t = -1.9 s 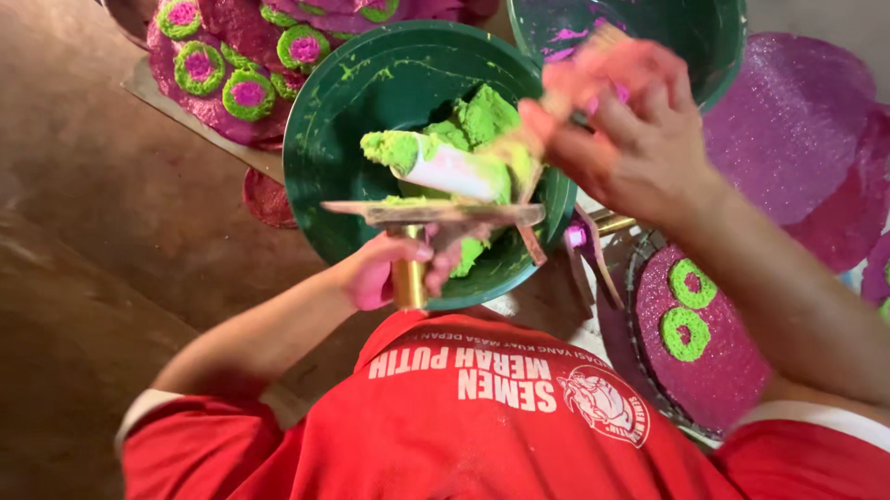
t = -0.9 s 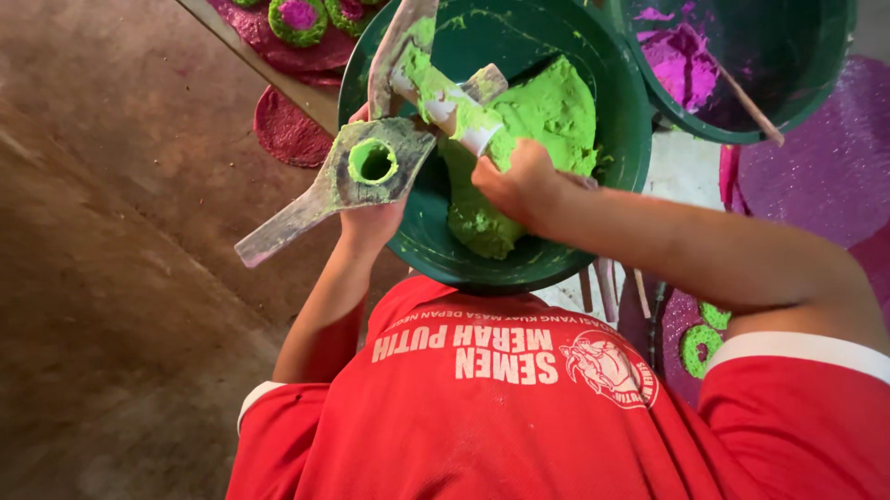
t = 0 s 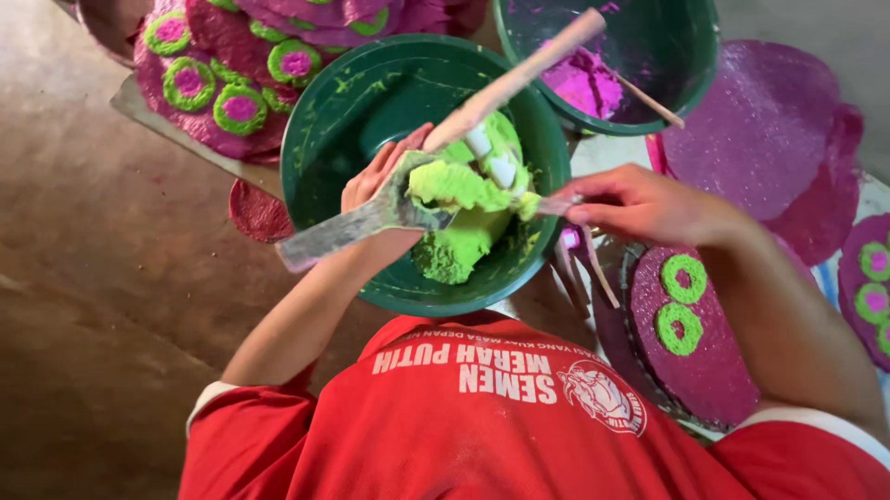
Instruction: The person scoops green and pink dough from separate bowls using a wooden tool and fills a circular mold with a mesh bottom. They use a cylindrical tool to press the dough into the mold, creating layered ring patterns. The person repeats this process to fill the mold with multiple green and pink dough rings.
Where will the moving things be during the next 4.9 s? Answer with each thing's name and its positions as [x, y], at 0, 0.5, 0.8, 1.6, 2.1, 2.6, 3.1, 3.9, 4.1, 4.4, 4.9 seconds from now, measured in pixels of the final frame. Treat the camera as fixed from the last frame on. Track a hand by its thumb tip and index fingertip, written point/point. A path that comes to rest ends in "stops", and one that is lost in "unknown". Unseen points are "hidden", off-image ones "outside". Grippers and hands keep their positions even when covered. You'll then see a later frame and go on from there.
wooden press handle with brass barrel: [406, 199] [392, 177] [397, 155] [427, 167] [401, 181] [336, 142] [378, 132] [549, 266] [584, 290] [646, 365] [694, 359]
wooden press plunger with white piston: [466, 122] [438, 109] [429, 59] [475, 91] [459, 114] [362, 60] [384, 15] [701, 218] [829, 330] [735, 413] [794, 383]
wooden spatula with green dough: [553, 206] [603, 210] [502, 166] [601, 158] [636, 182] [591, 187] [509, 160] [487, 202] stops
left hand: [431, 199]/[423, 135] [428, 173]/[418, 128] [423, 138]/[396, 92] [443, 155]/[418, 91] [429, 187]/[419, 128] [382, 144]/[362, 103] [401, 138]/[380, 94] [536, 307]/[571, 271] [612, 336]/[628, 288] [652, 400]/[652, 362] [707, 395]/[738, 367]
right hand: [575, 217]/[549, 207] [552, 217]/[541, 198] [517, 207]/[491, 149] [536, 183]/[524, 173] [576, 196]/[571, 182] [550, 193]/[528, 166] [501, 190]/[489, 169] [751, 248]/[719, 158] [790, 355]/[804, 265] [746, 432]/[784, 386] [789, 431]/[849, 361]

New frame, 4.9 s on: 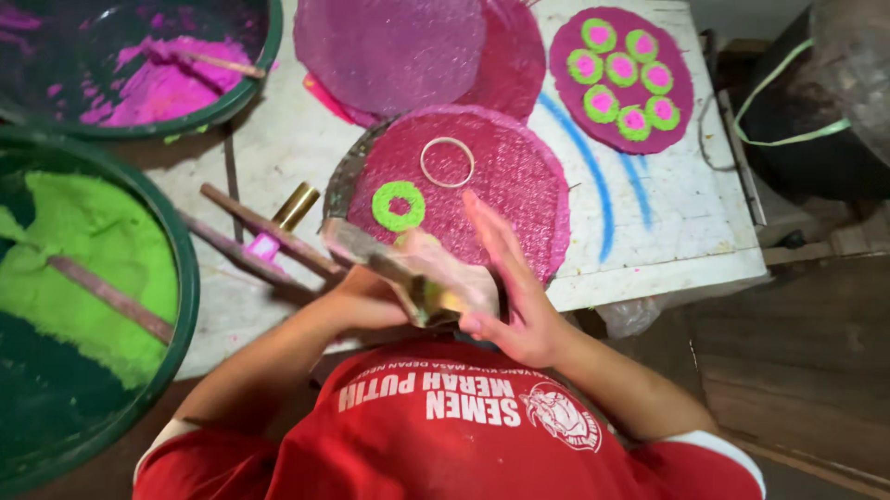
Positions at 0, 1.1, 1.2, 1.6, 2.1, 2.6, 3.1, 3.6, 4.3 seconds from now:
wooden press handle with brass barrel: [410, 285] [552, 191] [551, 192] [553, 198] [430, 244] [421, 181] [416, 185] [395, 169] [521, 168]
wooden press plunger with white piston: [452, 278] [603, 234] [603, 235] [605, 235] [481, 212] [450, 150] [439, 158] [422, 151] [573, 166]
thin white ring mold: [446, 161] [446, 161] [446, 161] [429, 180] [416, 198] stops
round basket tray with pink mesh mat: [456, 206] [467, 186] [470, 193] stops
left hand: [438, 310]/[449, 264] [389, 246]/[362, 204] [403, 228]/[395, 192] [419, 207]/[420, 201] [323, 133]/[391, 91] [328, 111]/[335, 91] [325, 114]/[338, 109] [305, 89]/[323, 89] [362, 150]/[372, 136]
right hand: [469, 325]/[482, 225] [528, 290]/[542, 234] [528, 290]/[541, 233] [536, 293]/[548, 233] [529, 232]/[479, 268] [495, 160]/[505, 218] [473, 165]/[494, 217] [455, 165]/[476, 204] [608, 202]/[542, 217]

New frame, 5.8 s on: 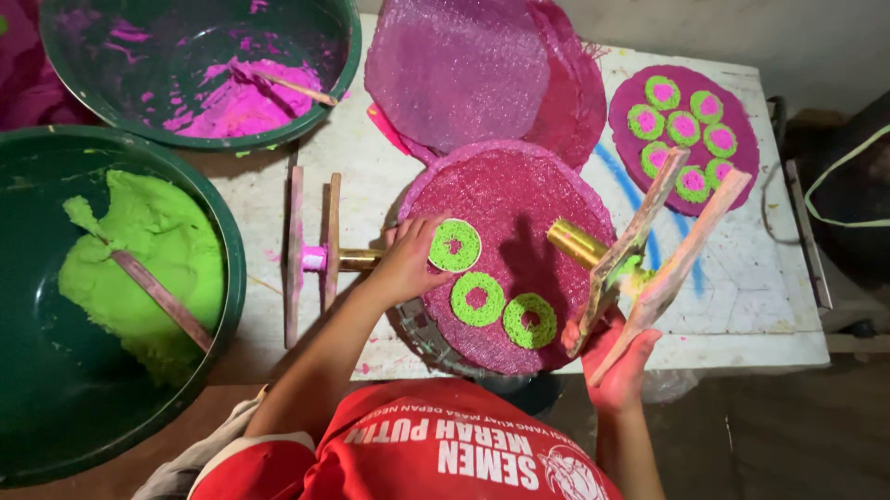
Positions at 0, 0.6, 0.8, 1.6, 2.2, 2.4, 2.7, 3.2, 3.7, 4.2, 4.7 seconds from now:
wooden press handle with brass barrel: [606, 264] [611, 287] [611, 321] [607, 276] [608, 271] [608, 269] [607, 268] [562, 268] [454, 243] [445, 243] [429, 232]
wooden press plunger with white piston: [656, 292] [660, 317] [663, 351] [653, 303] [651, 302] [651, 301] [656, 297] [610, 285] [485, 216] [469, 221] [456, 218]
thin white ring mold: [453, 244] [470, 204] [481, 238] [487, 202] [487, 202] [487, 202] [487, 202] [449, 231] [436, 245] stops
left hand: [452, 278]/[445, 213] [458, 243]/[448, 170] [466, 268]/[456, 200] [403, 211]/[405, 200] [402, 217]/[404, 203] [399, 235]/[396, 220] [408, 276]/[395, 236] [445, 261]/[447, 236] [362, 150]/[387, 161] [360, 165]/[380, 177] [348, 152]/[368, 167]
right hand: [663, 339]/[585, 307] [669, 369]/[583, 332] [672, 360]/[589, 323] [660, 350]/[582, 317] [658, 347]/[580, 316] [658, 344]/[579, 313] [661, 344]/[584, 312] [624, 323]/[557, 315] [519, 229]/[532, 278] [497, 234]/[530, 272] [484, 232]/[498, 256]

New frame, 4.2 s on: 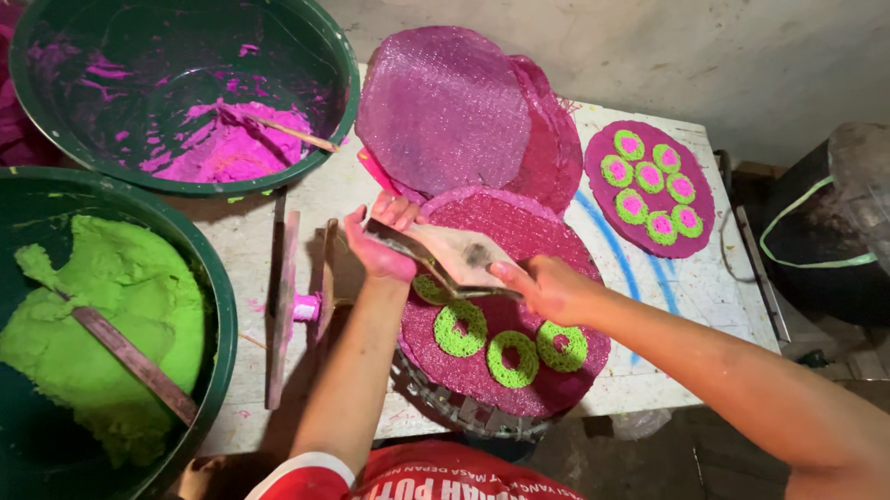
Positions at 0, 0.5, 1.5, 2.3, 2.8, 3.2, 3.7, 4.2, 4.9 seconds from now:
wooden press handle with brass barrel: [445, 278] [428, 267] [643, 330] [378, 381] [44, 446] outside outside outside outside
wooden press plunger with white piston: [467, 256] [454, 252] [680, 348] [533, 375] [398, 400] outside outside outside outside
wooden spatula with green dough: [122, 353] [122, 353] [122, 353] [122, 353] [122, 353] [122, 353] [94, 333] [165, 358] outside
thin white ring mold: [435, 281] [435, 281] [477, 227] [478, 244] stops
left hand: [358, 203]/[377, 214] [346, 191]/[366, 205] [475, 267]/[478, 187] [406, 427]/[401, 419] [91, 489]/[136, 441] outside outside outside outside
right hand: [497, 268]/[528, 302] [483, 266]/[495, 288] [684, 393]/[613, 374] [528, 395]/[511, 379] [463, 390]/[437, 369] outside [111, 338]/[118, 330] [130, 375]/[70, 381] outside

